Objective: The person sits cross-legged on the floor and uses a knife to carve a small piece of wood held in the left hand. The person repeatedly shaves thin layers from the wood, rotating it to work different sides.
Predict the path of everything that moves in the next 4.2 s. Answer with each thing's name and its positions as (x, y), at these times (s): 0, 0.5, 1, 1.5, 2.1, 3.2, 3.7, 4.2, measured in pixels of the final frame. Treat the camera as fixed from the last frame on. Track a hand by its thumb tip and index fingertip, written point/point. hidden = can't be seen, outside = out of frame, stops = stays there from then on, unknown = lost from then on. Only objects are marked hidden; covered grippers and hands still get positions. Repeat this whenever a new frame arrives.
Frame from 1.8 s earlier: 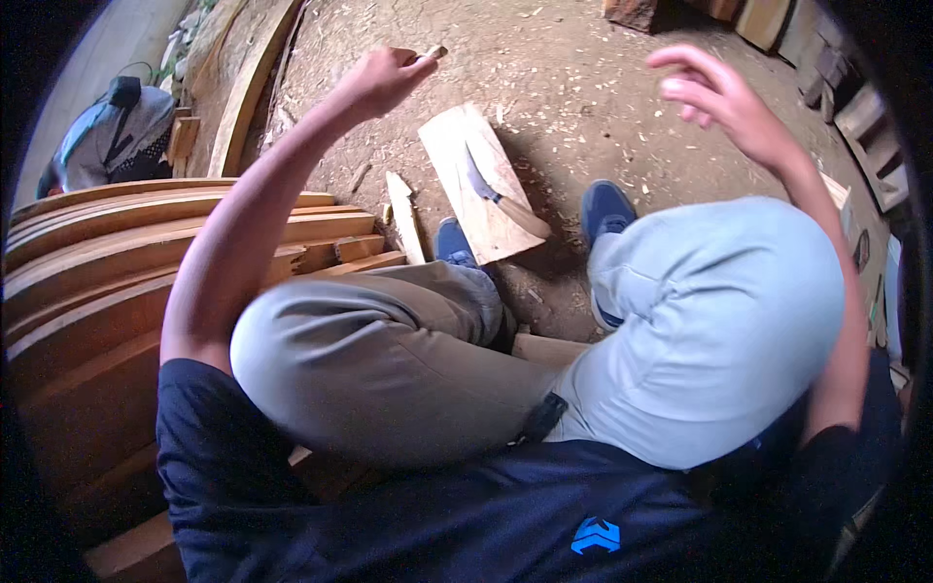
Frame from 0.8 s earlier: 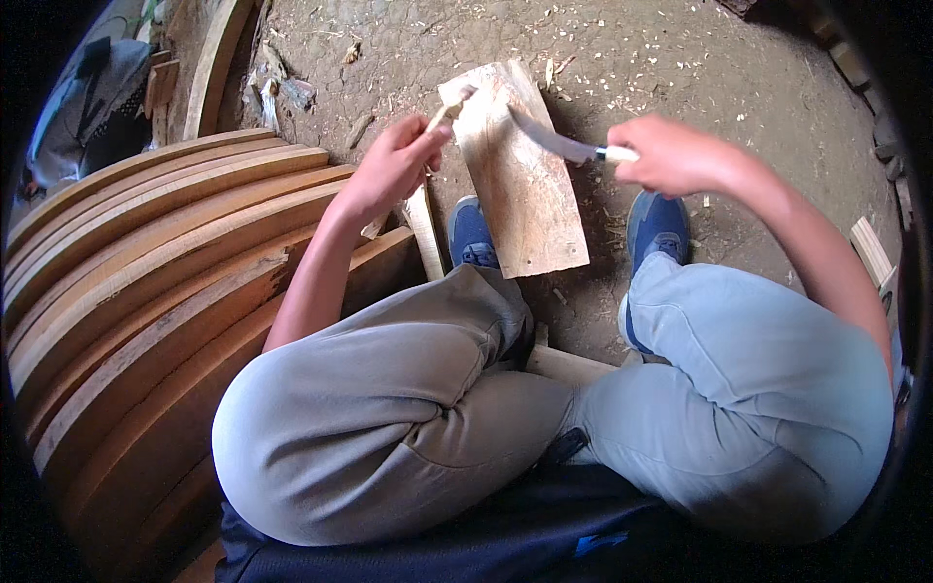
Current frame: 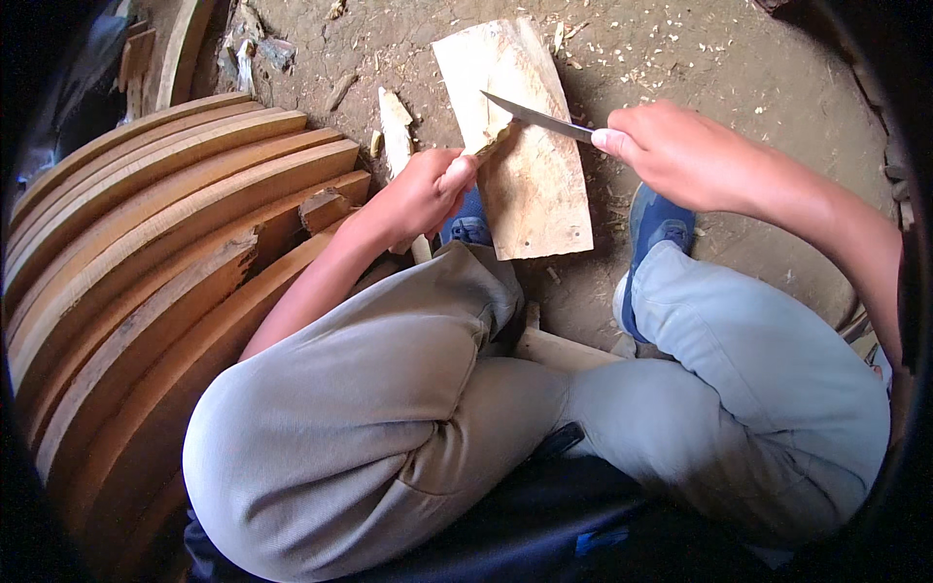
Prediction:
curved knife with wooden handle: (590, 136) (591, 152) (591, 154) (588, 142) (618, 100) (604, 161) (604, 163) (590, 166)
small carved wooden stick: (474, 157) (474, 151) (473, 153) (473, 151) (469, 175) (505, 174) (508, 171) (515, 171)
left hand: (474, 153)/(459, 192) (472, 153)/(453, 189) (467, 156)/(455, 189) (472, 153)/(456, 175) (476, 139)/(491, 178) (532, 173)/(493, 201) (535, 173)/(498, 202) (540, 171)/(503, 200)
right hand: (603, 137)/(637, 152) (600, 151)/(638, 167) (600, 151)/(640, 171) (600, 151)/(636, 152) (624, 105)/(639, 127) (644, 178)/(635, 166) (642, 188)/(634, 175) (627, 212)/(620, 195)

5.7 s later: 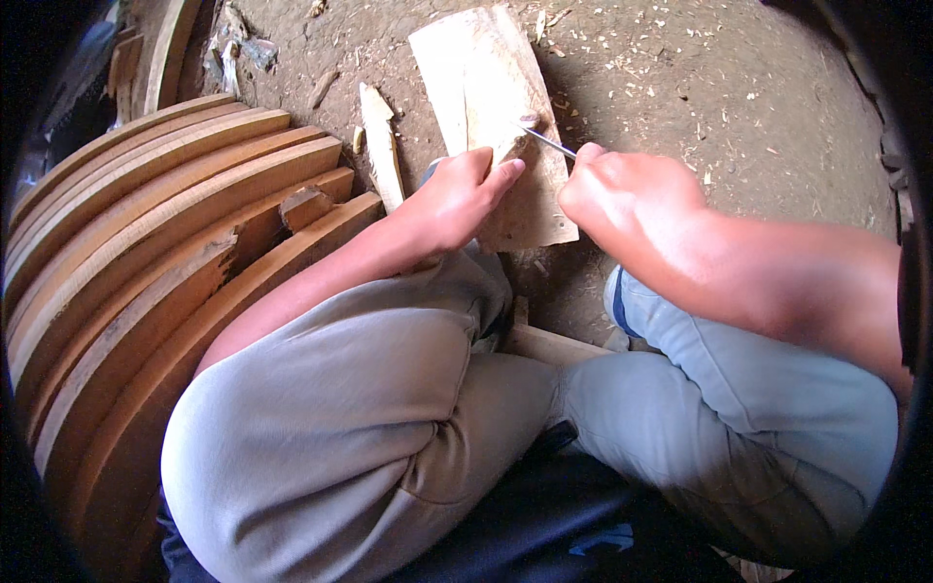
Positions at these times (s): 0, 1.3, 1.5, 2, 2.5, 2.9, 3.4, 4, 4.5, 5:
curved knife with wooden handle: (573, 154) (566, 154) (563, 154) (560, 154) (568, 151) (562, 156) (550, 151) (576, 148) stops
small carved wooden stick: (493, 163) (487, 162) (488, 162) (489, 160) (488, 159) (486, 160) (485, 159) (476, 163) stops
left hand: (516, 162)/(482, 191) (510, 163)/(478, 195) (511, 161)/(480, 193) (510, 158)/(480, 194) (508, 161)/(480, 205) (507, 162)/(481, 205) (505, 158)/(478, 197) (498, 164)/(467, 204) stops
right hand: (610, 209)/(602, 201) (609, 190)/(606, 184) (601, 200)/(595, 195) (593, 209)/(588, 200) (613, 188)/(608, 189) (606, 201)/(602, 200) (588, 211)/(580, 199) (609, 154)/(601, 149) (591, 142)/(592, 145) (594, 143)/(597, 147)

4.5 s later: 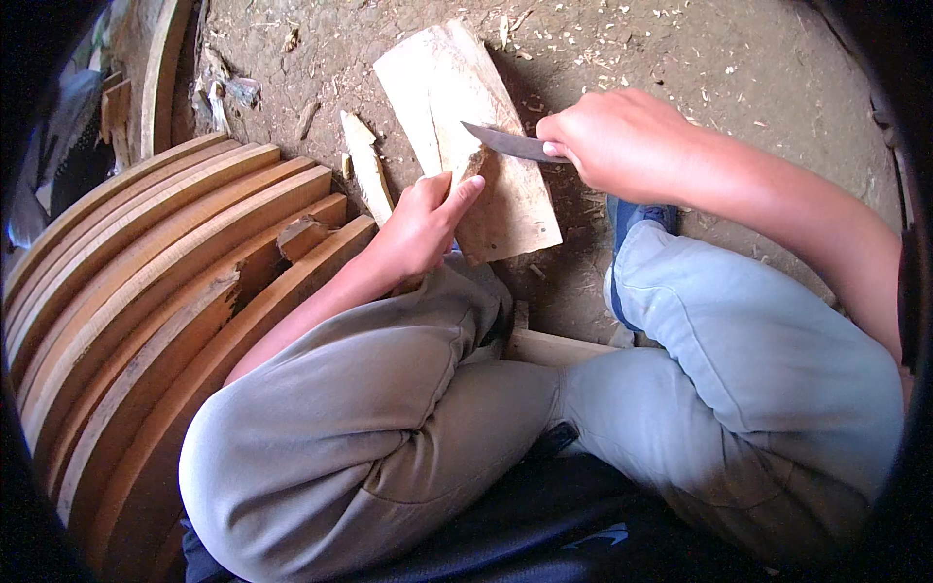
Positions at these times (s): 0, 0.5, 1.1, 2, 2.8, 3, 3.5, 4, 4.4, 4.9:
curved knife with wooden handle: (545, 150) (548, 153) (550, 147) (563, 82) (545, 110) (546, 134) (547, 146) (547, 145) (555, 109) (551, 123)
left hand: (479, 178)/(453, 220) (479, 179)/(451, 219) (480, 176)/(456, 215) (469, 170)/(457, 204) (463, 164)/(456, 195) (473, 171)/(454, 196) (479, 179)/(456, 189) (464, 169)/(455, 180) (472, 176)/(455, 186) (457, 159)/(458, 194)
right hand: (567, 146)/(570, 148) (570, 146)/(576, 150) (554, 145)/(570, 148) (574, 74)/(576, 64) (559, 105)/(566, 106) (554, 122)/(562, 121) (560, 134)/(565, 135) (556, 139)/(561, 139) (555, 108)/(569, 111) (563, 119)/(562, 111)

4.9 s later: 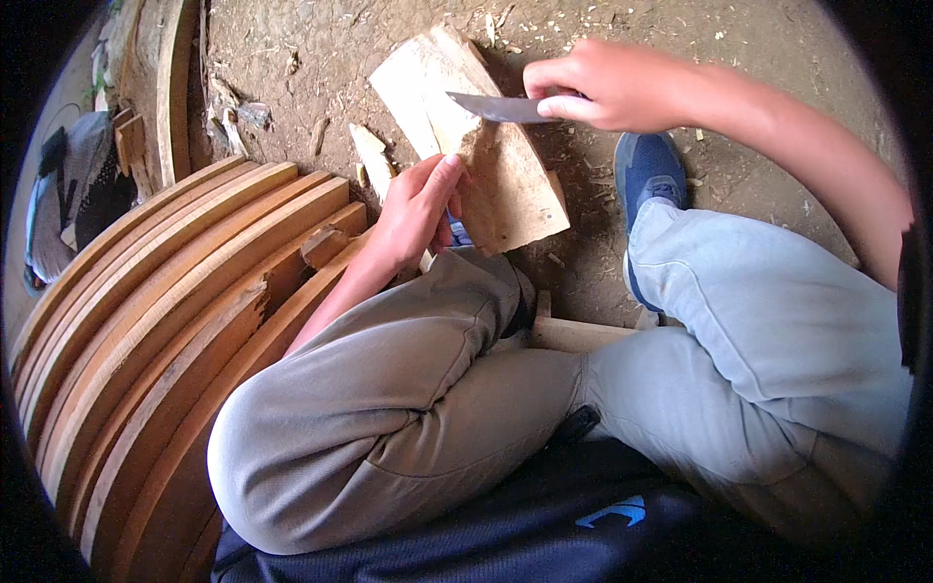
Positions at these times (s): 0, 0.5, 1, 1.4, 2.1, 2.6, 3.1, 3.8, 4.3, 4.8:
curved knife with wooden handle: (539, 111) (542, 122) (543, 131) (538, 134) (544, 128) (540, 118) (540, 123) (533, 125) (523, 110) (545, 109)
small carved wooden stick: (458, 157) (458, 160) (459, 159) (456, 160) (458, 157) (458, 156) (458, 155) (455, 158) (449, 170) (440, 183)
left hand: (457, 157)/(464, 191) (453, 156)/(466, 194) (451, 156)/(466, 194) (451, 158)/(464, 195) (452, 155)/(463, 195) (452, 155)/(463, 195) (453, 156)/(465, 195) (449, 155)/(459, 192) (445, 155)/(459, 193) (432, 148)/(460, 187)
right hand: (550, 106)/(549, 98) (550, 124)/(560, 114) (552, 129)/(555, 121) (545, 134)/(547, 128) (550, 125)/(562, 114) (552, 108)/(559, 109) (549, 120)/(557, 112) (539, 120)/(545, 110) (515, 110)/(539, 106) (554, 102)/(545, 96)

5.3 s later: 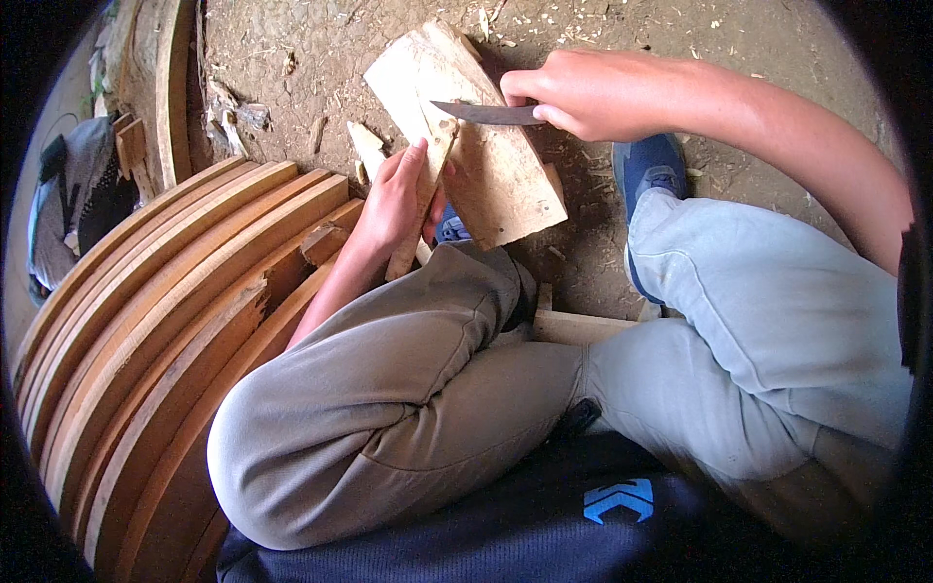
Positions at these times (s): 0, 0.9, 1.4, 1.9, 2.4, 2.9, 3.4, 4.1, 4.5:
curved knife with wooden handle: (532, 115) (538, 108) (539, 118) (535, 126) (520, 93) (548, 113) (523, 125) (526, 120) (516, 122)
small carved wooden stick: (426, 184) (438, 177) (443, 176) (442, 179) (448, 191) (456, 179) (442, 167) stops
left hand: (418, 138)/(451, 167) (455, 156)/(456, 180) (466, 162)/(461, 173) (465, 162)/(466, 175) (457, 159)/(471, 183) (471, 171)/(467, 199) (459, 157)/(456, 187) stops
right hand: (542, 111)/(531, 104) (545, 106)/(535, 100) (545, 108)/(553, 105) (542, 120)/(550, 115) (531, 88)/(551, 86) (543, 98)/(543, 101) (555, 127)/(522, 123) (546, 136)/(492, 117) (557, 150)/(488, 113)

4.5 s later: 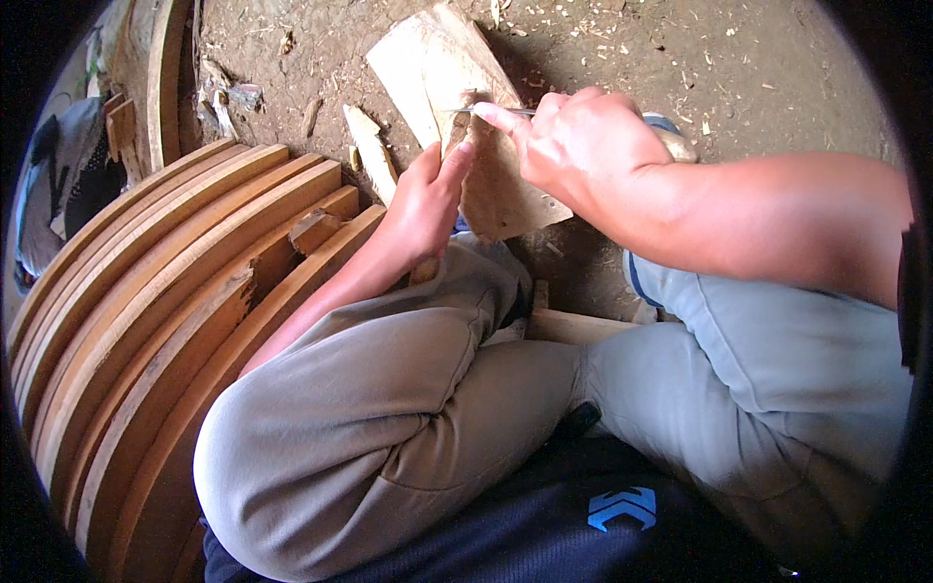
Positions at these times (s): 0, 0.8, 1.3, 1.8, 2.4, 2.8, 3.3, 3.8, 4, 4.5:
curved knife with wooden handle: (531, 112) (535, 114) (532, 112) (529, 113) (518, 112) (516, 113) (533, 106) (535, 94) (535, 92) (550, 87)
left hand: (466, 142)/(463, 174) (466, 139)/(466, 173) (465, 140)/(463, 169) (467, 141)/(469, 162) (465, 144)/(474, 162) (465, 143)/(476, 162) (465, 142)/(473, 154) (466, 143)/(475, 147) (467, 144)/(475, 154) (465, 141)/(470, 169)
right hand: (571, 145)/(502, 101) (568, 131)/(525, 105) (554, 141)/(520, 110) (573, 143)/(527, 100) (560, 115)/(555, 111) (559, 119)/(555, 117) (571, 85)/(519, 94) (554, 83)/(515, 99) (549, 77)/(508, 104) (542, 77)/(488, 78)

